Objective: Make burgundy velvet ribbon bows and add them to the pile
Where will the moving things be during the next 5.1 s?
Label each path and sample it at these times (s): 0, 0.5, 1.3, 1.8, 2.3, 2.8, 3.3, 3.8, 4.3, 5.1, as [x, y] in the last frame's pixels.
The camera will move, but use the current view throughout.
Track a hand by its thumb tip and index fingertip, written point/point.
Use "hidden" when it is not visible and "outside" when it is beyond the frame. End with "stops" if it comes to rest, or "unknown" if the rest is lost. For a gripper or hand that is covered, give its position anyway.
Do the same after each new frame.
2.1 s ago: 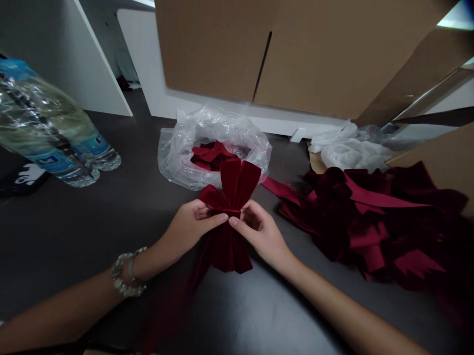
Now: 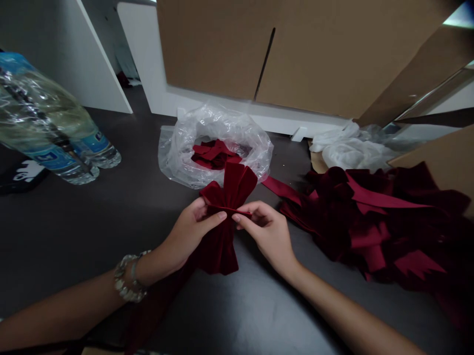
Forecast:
burgundy velvet ribbon bow: [228, 212] [228, 210] [230, 210] [231, 212] [231, 211] [233, 216] [232, 222] [217, 203] [229, 220] [233, 231]
left hand: [229, 212]/[227, 201] [226, 210]/[225, 204] [228, 211]/[226, 199] [232, 216]/[232, 205] [226, 214]/[212, 215] [229, 216]/[228, 205] [230, 224]/[234, 211] [223, 201]/[227, 197] [233, 225]/[235, 219] [233, 239]/[246, 215]
right hand: [234, 215]/[236, 214] [233, 210]/[234, 213] [236, 210]/[233, 215] [233, 213]/[228, 218] [235, 212]/[231, 217] [237, 215]/[227, 213] [234, 220]/[222, 216] [229, 220]/[233, 212] [236, 215]/[237, 198] [241, 240]/[238, 231]

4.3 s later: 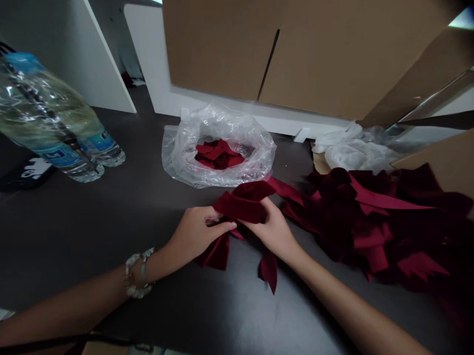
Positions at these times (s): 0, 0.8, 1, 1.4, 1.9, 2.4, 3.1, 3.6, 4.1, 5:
burgundy velvet ribbon bow: [233, 219] [236, 230] [237, 227] [238, 225] [180, 227] [146, 224] [125, 214] [110, 183] [101, 175] [98, 172]
left hand: [236, 224]/[238, 218] [236, 238]/[249, 214] [237, 236]/[248, 218] [244, 230]/[247, 242] [181, 228]/[184, 242] [143, 236]/[158, 234] [116, 215]/[132, 224] [108, 183]/[117, 187] [98, 175]/[106, 181] [92, 176]/[91, 181]
right hand: [239, 214]/[241, 197] [243, 239]/[241, 230] [244, 237]/[243, 232] [241, 223]/[249, 227] [178, 219]/[191, 229] [144, 220]/[156, 223] [138, 224]/[143, 213] outside outside outside

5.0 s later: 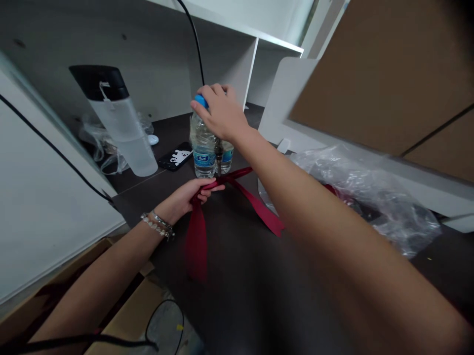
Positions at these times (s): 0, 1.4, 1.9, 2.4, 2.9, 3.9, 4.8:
burgundy velvet ribbon bow: [221, 179] [226, 252] [222, 256] [220, 191] [221, 183] [222, 180] [222, 220]
left hand: [216, 180]/[216, 185] [220, 262]/[223, 262] [209, 260]/[224, 254] [215, 192]/[219, 192] [215, 183]/[218, 185] [213, 182]/[217, 183] [221, 223]/[228, 213]
right hand: [193, 100]/[195, 96] [228, 271]/[232, 267] [225, 250]/[227, 247] [193, 87]/[205, 103] [195, 92]/[204, 106] [194, 92]/[205, 107] [226, 212]/[228, 195]

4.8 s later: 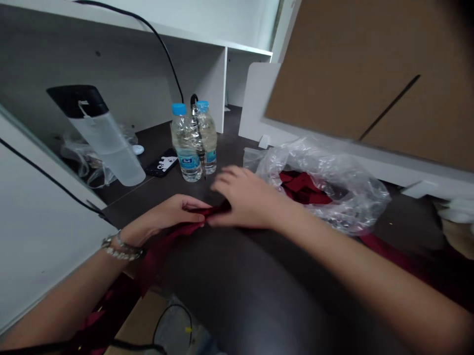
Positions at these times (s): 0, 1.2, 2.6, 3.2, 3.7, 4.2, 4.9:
burgundy velvet ribbon bow: [209, 214] [275, 271] hidden hidden hidden hidden hidden
burgundy velvet bow with gold tie: hidden hidden hidden hidden outside [337, 322] [338, 270]
left hand: [209, 218]/[215, 208] [258, 281]/[271, 287] [322, 293]/[304, 296] [330, 298]/[310, 298] [354, 314]/[350, 286] [323, 325]/[320, 292] [310, 259]/[307, 257]
right hand: [210, 205]/[212, 191] [291, 273]/[280, 262] unknown

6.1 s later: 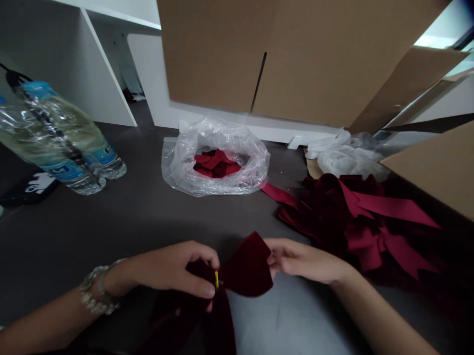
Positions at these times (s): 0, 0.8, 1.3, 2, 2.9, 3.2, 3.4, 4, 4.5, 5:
burgundy velvet bow with gold tie: [218, 281] [233, 233] [230, 217] [234, 226] [235, 222] [234, 221] [234, 222] [237, 222] [237, 222] [233, 234]
left hand: [217, 297]/[216, 289] [201, 201]/[202, 212] [193, 200]/[190, 213] [201, 226]/[210, 219] [199, 224]/[197, 225] [197, 224]/[194, 227] [198, 225]/[196, 225] [200, 224]/[188, 224] [204, 228]/[210, 226] [207, 232]/[216, 231]
right hand: [284, 270]/[251, 270] [262, 209]/[263, 223] [262, 205]/[267, 220] [267, 229]/[258, 225] [269, 229]/[267, 226] [269, 230]/[267, 225] [269, 231]/[268, 226] [274, 225]/[278, 222] [275, 225]/[268, 219] [261, 232]/[253, 228]

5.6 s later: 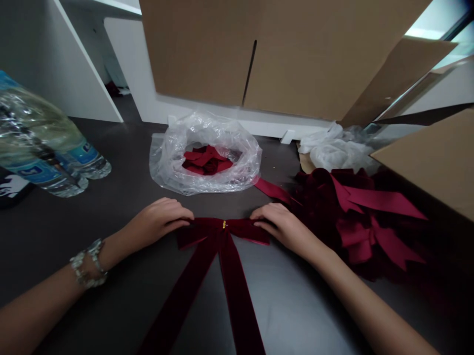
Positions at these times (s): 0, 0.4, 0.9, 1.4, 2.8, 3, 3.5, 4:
left hand: [188, 223]/[192, 223] [187, 241]/[187, 231] [189, 232]/[179, 234] [188, 232]/[178, 231] [185, 231]/[191, 224] [199, 228]/[203, 222] [204, 235]/[209, 230] [194, 233]/[199, 228]
right hand: [256, 223]/[252, 224] [257, 233]/[256, 228] [259, 227]/[262, 229] [263, 224]/[269, 218] [265, 226]/[256, 220] [256, 228]/[249, 219] [252, 232]/[239, 225] [261, 230]/[247, 220]

